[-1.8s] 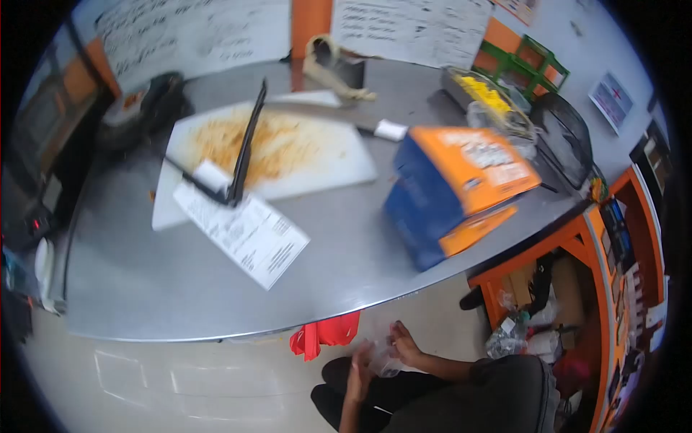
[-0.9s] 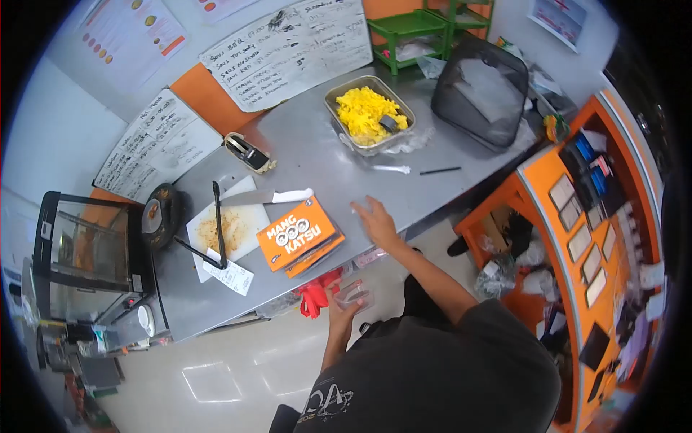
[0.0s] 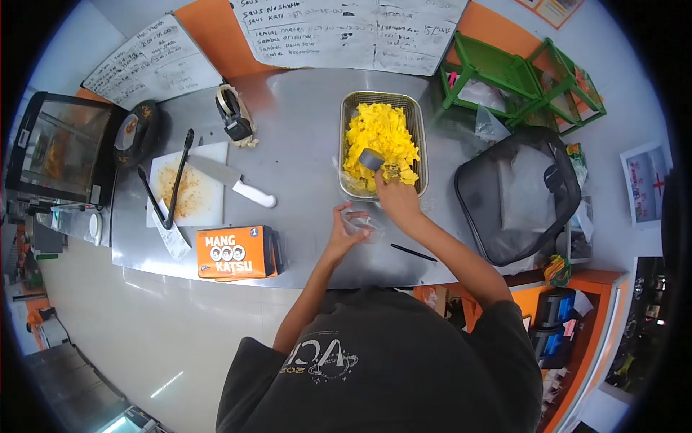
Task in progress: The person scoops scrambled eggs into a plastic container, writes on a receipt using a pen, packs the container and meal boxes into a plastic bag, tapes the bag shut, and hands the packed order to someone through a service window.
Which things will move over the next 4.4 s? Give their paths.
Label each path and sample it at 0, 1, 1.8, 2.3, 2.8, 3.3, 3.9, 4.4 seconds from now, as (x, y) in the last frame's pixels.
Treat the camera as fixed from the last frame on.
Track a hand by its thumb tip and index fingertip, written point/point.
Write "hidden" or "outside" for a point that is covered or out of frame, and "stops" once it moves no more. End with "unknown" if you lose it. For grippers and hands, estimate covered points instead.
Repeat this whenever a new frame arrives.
small clear plastic container: (357, 222) (362, 217) (354, 212) (362, 223) (372, 220) (370, 223) (366, 219) (355, 204)
gray measuring scoop: (372, 160) (363, 156) (398, 167) (372, 155) (380, 180) (369, 175) (370, 182) (392, 169)
left hand: (370, 232)/(351, 204) (371, 224)/(346, 194) (376, 228)/(346, 182) (377, 234)/(359, 198) (385, 229)/(360, 200) (381, 227)/(361, 199) (380, 222)/(345, 183) (371, 223)/(356, 189)
right hand: (385, 188)/(383, 172) (377, 182)/(371, 166) (401, 186)/(396, 188) (393, 175)/(386, 163) (400, 190)/(397, 189) (380, 179)/(380, 180) (377, 176)/(374, 185) (407, 166)/(403, 175)

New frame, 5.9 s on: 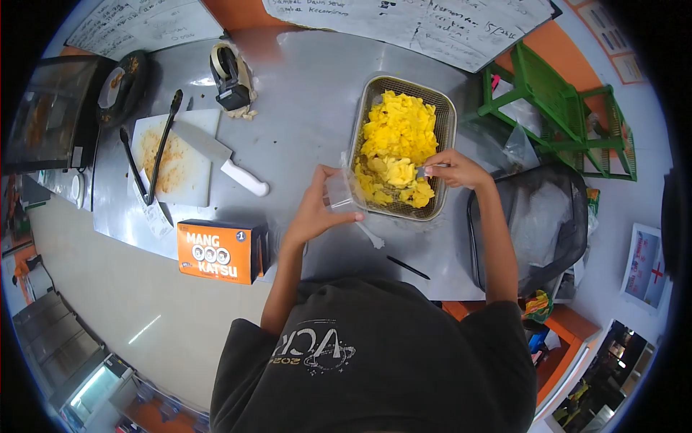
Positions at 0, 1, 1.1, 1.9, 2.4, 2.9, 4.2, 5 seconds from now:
small clear plastic container: (342, 192) (400, 187) (403, 188) (340, 194) (338, 196) (339, 194) (384, 189) (299, 286)
gray measuring scoop: (404, 172) (419, 178) (432, 176) (402, 171) (380, 182) (376, 191) (403, 179) (399, 182)
left hand: (361, 217)/(342, 175) (414, 217)/(397, 166) (415, 217)/(395, 166) (359, 213)/(328, 179) (353, 215)/(328, 185) (354, 213)/(329, 183) (396, 214)/(378, 168) (310, 304)/(293, 272)
right hand: (425, 169)/(425, 177) (442, 226)/(438, 205) (447, 225)/(444, 205) (407, 208)/(407, 189) (395, 213)/(389, 197) (401, 211)/(391, 204) (435, 227)/(424, 207) (368, 246)/(367, 234)

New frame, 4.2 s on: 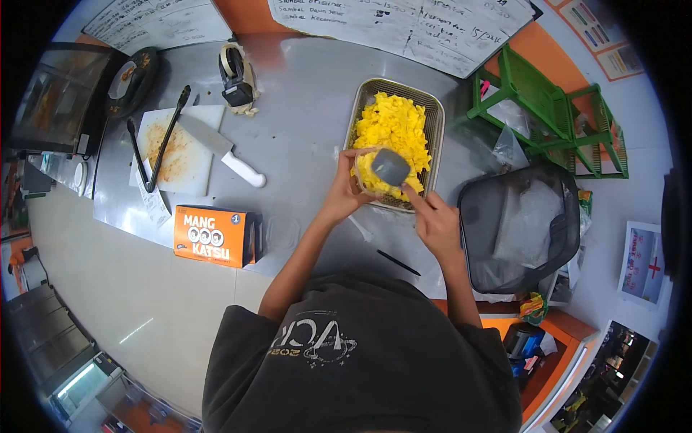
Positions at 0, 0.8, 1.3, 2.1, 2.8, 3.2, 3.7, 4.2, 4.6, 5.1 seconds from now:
small clear plastic container: (372, 173) (289, 272) (297, 271) (314, 251) stops
clear plastic lid: (282, 235) (282, 235) (282, 235) (309, 284) (238, 327) (163, 344) (170, 337) (253, 323) (317, 252) (317, 250)
clear plastic lid: hidden hidden hidden (315, 277) (283, 303) (213, 275) hidden hidden hidden hidden
left hand: (383, 197)/(366, 153) (299, 291)/(284, 257) (307, 288)/(292, 257) (316, 297)/(301, 250) (235, 331)/(242, 293) (155, 345)/(160, 324) (161, 336)/(168, 319) (228, 317)/(239, 308) (289, 270)/(291, 254) (303, 251)/(305, 234)
right hand: (420, 209)/(409, 188) (356, 231)/(356, 219) (298, 247)/(297, 208) (322, 302)/(309, 258) (289, 327)/(279, 286) (214, 287)/(210, 263) (192, 308)/(181, 280) (254, 331)/(259, 306) (316, 272)/(316, 237) (314, 273)/(320, 236)

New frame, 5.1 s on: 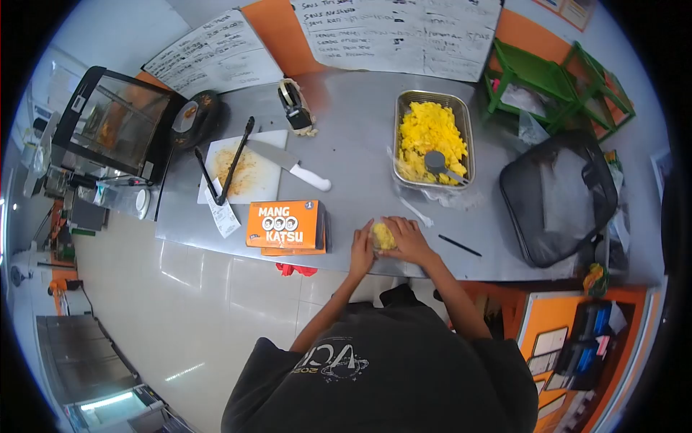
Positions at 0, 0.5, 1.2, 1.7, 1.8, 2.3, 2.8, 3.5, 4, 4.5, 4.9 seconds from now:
small clear plastic container: (383, 236) (381, 232) (384, 230) (384, 230) (384, 230) (384, 230) (384, 230) (384, 230) (383, 241) (341, 262) (288, 260)
clear plastic lid: (383, 234) (380, 230) (384, 229) (384, 229) (384, 229) (384, 229) (384, 229) (384, 229) (382, 240) (340, 261) (288, 259)
strip of clear tape: hidden hidden hidden (295, 122) (296, 132) (305, 142) (332, 167) (385, 231) (383, 241) (341, 261) (290, 259)
left hand: (370, 238)/(370, 221) (370, 237)/(369, 215) (245, 136)/(257, 136) (289, 119)/(298, 119) (287, 116)/(298, 119) (302, 121)/(302, 121) (300, 143)/(301, 146) (363, 232)/(362, 230) (371, 238)/(371, 235) (328, 246)/(338, 242) (279, 251)/(294, 243)
right hand: (382, 256)/(385, 218) (379, 249)/(380, 215) (301, 112)/(305, 110) (288, 116)/(290, 121) (295, 139)/(296, 144) (305, 162)/(308, 166) (364, 191)/(371, 198) (403, 230)/(410, 231) (398, 246)/(402, 247) (339, 254)/(353, 252) (285, 234)/(283, 242)

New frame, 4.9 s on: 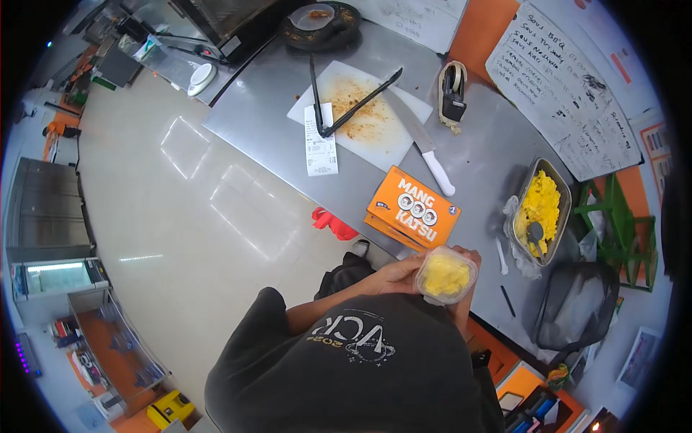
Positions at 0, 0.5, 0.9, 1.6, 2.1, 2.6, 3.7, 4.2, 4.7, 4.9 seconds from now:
small clear plastic container: (446, 276) (427, 241) (418, 228) (444, 203) (432, 213) (418, 208) (428, 205) (419, 208) stops
clear plastic lid: (446, 275) (427, 240) (418, 227) (447, 196) (434, 209) (419, 206) (430, 203) (420, 207) stops
strip of clear tape: (446, 275) (427, 240) (418, 227) hidden hidden hidden hidden hidden hidden hidden
black mesh food cover: (576, 306) (576, 306) (576, 306) (577, 306) (576, 303) (566, 302) (537, 222) (529, 216) (530, 226) (530, 226)
left hand: (430, 256)/(441, 253) (406, 226)/(414, 229) (413, 212)/(419, 218) (436, 195)/(454, 199) (441, 211)/(419, 200) (429, 221)/(408, 189) (440, 231)/(427, 177) (413, 229)/(397, 181) (323, 160)/(309, 135) (303, 150)/(304, 131)
right hand: (469, 258)/(456, 259) (437, 236)/(438, 227) (427, 238)/(439, 220) (596, 330)/(598, 336) (603, 295)/(605, 313) (602, 315)/(598, 319) (568, 224)/(576, 236) (563, 207)/(572, 215) (463, 182)/(473, 164) (433, 199)/(446, 191)

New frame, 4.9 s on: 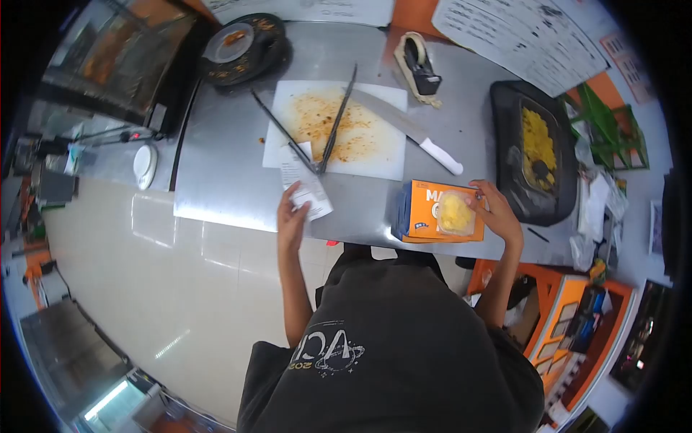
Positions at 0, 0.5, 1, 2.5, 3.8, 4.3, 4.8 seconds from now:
white paper receipt: (305, 184) (258, 164) (516, 234) (489, 224) stops
black pen: (537, 234) (537, 234) (538, 235) (507, 239) (511, 245) stops
left hand: (310, 205)/(299, 182) (266, 200)/(247, 188) (503, 262)/(513, 239) (489, 252)/(486, 224) stops
right hand: (468, 203)/(473, 186) (535, 246)/(542, 234) (537, 246)/(541, 239) (506, 228)/(496, 228) (508, 233)/(500, 234) (507, 236)/(498, 238) (508, 238)/(499, 240)

